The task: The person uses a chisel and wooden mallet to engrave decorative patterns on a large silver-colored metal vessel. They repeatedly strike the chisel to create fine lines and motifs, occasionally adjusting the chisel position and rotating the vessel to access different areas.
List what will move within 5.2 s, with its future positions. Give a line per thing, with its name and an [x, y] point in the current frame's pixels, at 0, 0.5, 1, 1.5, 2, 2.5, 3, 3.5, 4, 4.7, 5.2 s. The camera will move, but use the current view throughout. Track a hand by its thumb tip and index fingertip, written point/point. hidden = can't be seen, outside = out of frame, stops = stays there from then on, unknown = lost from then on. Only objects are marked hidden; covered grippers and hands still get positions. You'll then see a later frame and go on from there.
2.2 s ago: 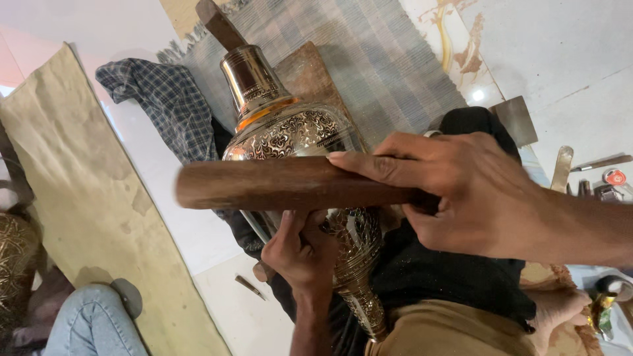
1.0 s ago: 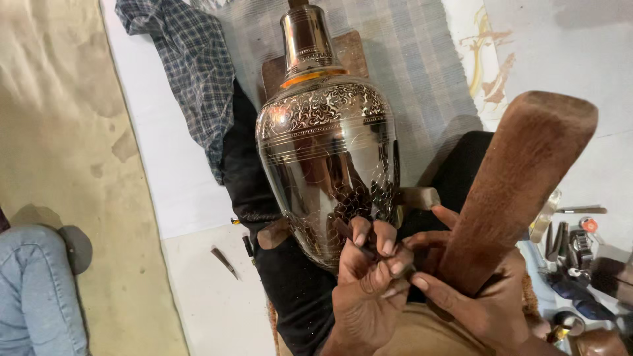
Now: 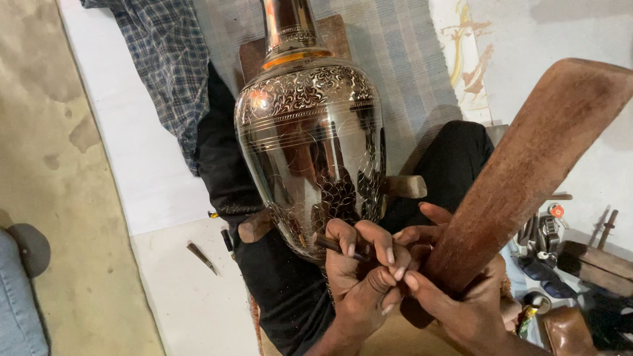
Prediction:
flat wooden mallet: [519, 178] [518, 173] [521, 173] [520, 170] [508, 171] [484, 172] [481, 176] [426, 220] [393, 211] stops
thin metal engraving chisel: [354, 253] [355, 252] [356, 250] [357, 249] [359, 249] [361, 249] [360, 243] [358, 242] [358, 241] [480, 260] [468, 301]
left hand: [387, 267]/[366, 248] [387, 268]/[358, 250] [390, 267]/[359, 250] [392, 268]/[360, 248] [388, 263]/[359, 243] [394, 262]/[362, 245] [387, 248]/[360, 235] [393, 256]/[362, 241] [419, 275]/[413, 271] [389, 254]/[371, 219] [388, 253]/[373, 217]
right hand: [410, 273]/[424, 210] [413, 273]/[424, 209] [412, 274]/[424, 210] [411, 272]/[425, 207] [417, 274]/[423, 210] [409, 281]/[415, 210] [432, 251]/[443, 209] [443, 257]/[439, 226] [372, 258]/[357, 239] [462, 272]/[492, 252] [470, 309]/[473, 289]

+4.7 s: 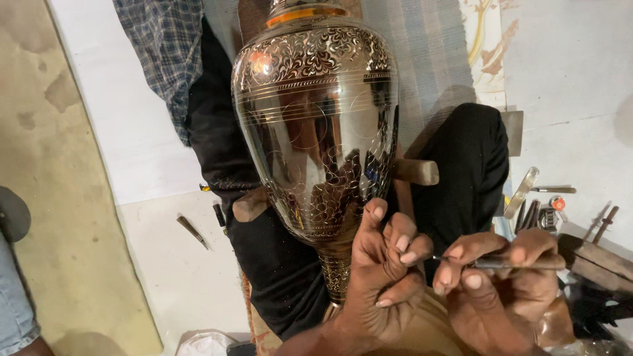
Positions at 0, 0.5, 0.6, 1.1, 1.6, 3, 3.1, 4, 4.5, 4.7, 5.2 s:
thin metal engraving chisel: [497, 262] [475, 301] [473, 297] [466, 279] [461, 278] [435, 281] [438, 280] [438, 276] [454, 283] [485, 273] [465, 250]
left hand: [401, 251]/[381, 211] [399, 249]/[383, 208] [402, 251]/[381, 209] [399, 250]/[378, 213] [403, 252]/[378, 213] [404, 256]/[368, 224] [404, 258]/[370, 223] [402, 257]/[370, 219] [394, 250]/[365, 212] [402, 251]/[377, 206] [411, 249]/[390, 206]
right hand: [474, 273]/[511, 255] [475, 309]/[483, 290] [463, 298]/[481, 282] [459, 281]/[466, 280] [454, 273]/[468, 276] [458, 277]/[472, 278] [458, 276]/[474, 278] [457, 276]/[473, 278] [446, 283]/[460, 279] [481, 267]/[496, 250] [423, 265]/[428, 240]

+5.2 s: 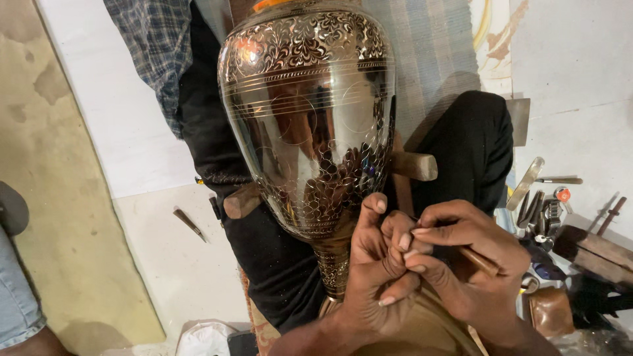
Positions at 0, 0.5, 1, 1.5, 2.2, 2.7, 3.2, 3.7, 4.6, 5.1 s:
flat wooden mallet: [404, 196] [404, 196] [404, 196] [404, 196] [404, 196] [404, 196] [404, 196] [404, 199] [463, 186] [426, 193]
thin metal engraving chisel: [461, 250] [458, 253] [459, 253] [461, 252] [446, 259] [439, 242] [430, 255] [415, 214] [384, 124] [375, 143]
left hand: [404, 250]/[383, 204] [400, 250]/[386, 201] [403, 249]/[388, 201] [409, 253]/[385, 207] [397, 247]/[379, 222] [430, 285]/[403, 268] [422, 278]/[441, 237] [324, 228]/[345, 187] [337, 128]/[401, 105] [344, 134]/[395, 134]
right hand: [417, 265]/[423, 239] [419, 264]/[423, 235] [420, 261]/[426, 238] [408, 271]/[424, 242] [399, 273]/[412, 256] [414, 238]/[408, 232] [416, 261]/[427, 203] [385, 241]/[397, 185] [432, 247]/[453, 195] [417, 243]/[437, 194]

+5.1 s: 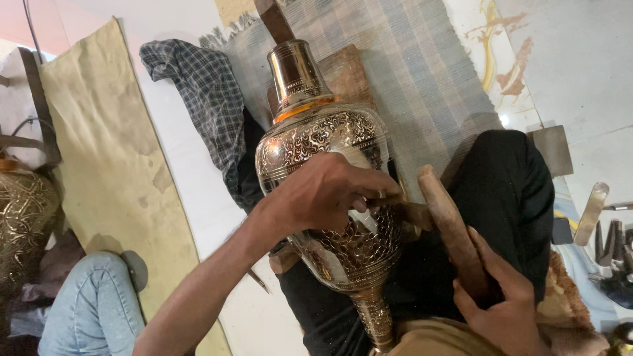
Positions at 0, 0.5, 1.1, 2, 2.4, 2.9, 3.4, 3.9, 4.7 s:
flat wooden mallet: [457, 237] [469, 237] [414, 180] [384, 200] [406, 184] [442, 211] [480, 191] [390, 183] [483, 201]
thin metal engraving chisel: [381, 202] [383, 205] hidden hidden hidden [372, 202] [354, 199] [343, 203] [325, 208]
left hand: [356, 196]/[395, 194] [350, 198]/[393, 199] [324, 209]/[341, 185] [327, 227]/[314, 207] [326, 210]/[329, 193] [335, 204]/[372, 191] [324, 214]/[353, 189] [321, 218]/[332, 190] [338, 220]/[328, 200]
right hand: [460, 288]/[474, 236] [467, 279]/[492, 245] [476, 223]/[436, 163] [467, 210]/[369, 177] [489, 218]/[415, 163] [477, 260]/[483, 202] [482, 253]/[501, 196] [448, 208]/[401, 148] [460, 257]/[488, 203]

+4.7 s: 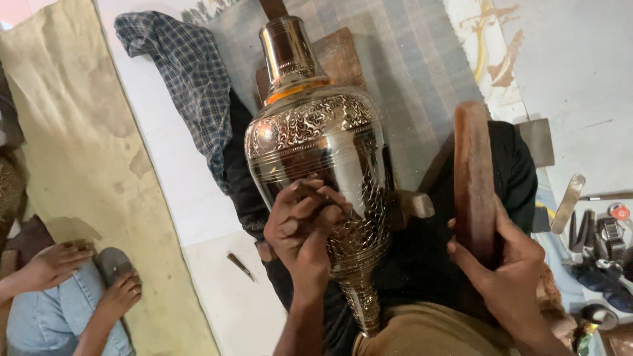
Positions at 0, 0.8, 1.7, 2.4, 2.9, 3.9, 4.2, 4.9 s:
flat wooden mallet: [475, 188] [433, 158] [483, 206] [468, 231] [424, 213] [440, 176] [437, 171] [430, 228]
thin metal engraving chisel: [318, 195] [352, 196] [385, 203] [392, 207] [384, 201] [352, 191] [360, 188] [390, 200]
left hand: [331, 207]/[321, 187] [333, 198]/[353, 179] [350, 198]/[394, 188] [374, 199]/[409, 203] [348, 195]/[400, 189] [325, 203]/[351, 174] [330, 201]/[360, 174] [379, 191]/[405, 194]
right hand: [451, 243]/[480, 189] [473, 213]/[479, 152] [459, 240]/[488, 201] [432, 260]/[451, 241] [434, 257]/[448, 214] [463, 233]/[473, 171] [474, 242]/[451, 186] [424, 265]/[449, 226]

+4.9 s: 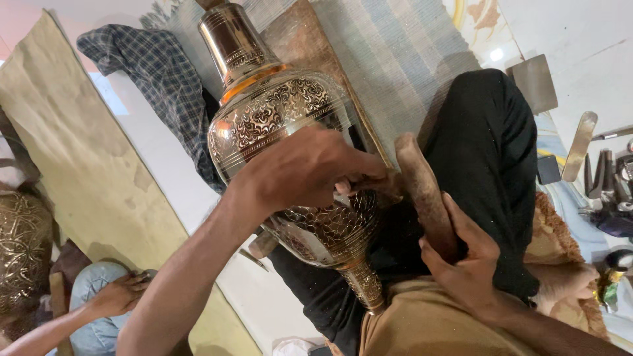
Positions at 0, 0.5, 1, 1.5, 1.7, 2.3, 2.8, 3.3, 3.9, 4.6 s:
flat wooden mallet: [426, 201] [429, 212] [419, 195] [401, 156] [391, 152] [376, 150] [341, 162] [387, 134] [450, 162] [509, 166]
thin metal engraving chisel: [368, 185] [373, 196] [360, 181] [333, 169] [324, 176] [300, 190] [309, 183] [318, 176] [358, 152] [377, 164]
left hand: [357, 176]/[383, 176] [355, 186]/[386, 187] [321, 182]/[369, 166] [304, 194]/[331, 156] [304, 199]/[319, 157] [289, 191]/[288, 179] [295, 194]/[287, 173] [303, 187]/[312, 157] [328, 164]/[360, 139] [351, 156]/[387, 149]
right hand: [425, 240]/[447, 196] [428, 237]/[456, 212] [436, 228]/[458, 187] [464, 200]/[458, 132] [456, 188]/[432, 128] [441, 193]/[405, 135] [438, 172]/[336, 143] [453, 159]/[395, 101] [474, 217]/[477, 156] [464, 220]/[493, 166]

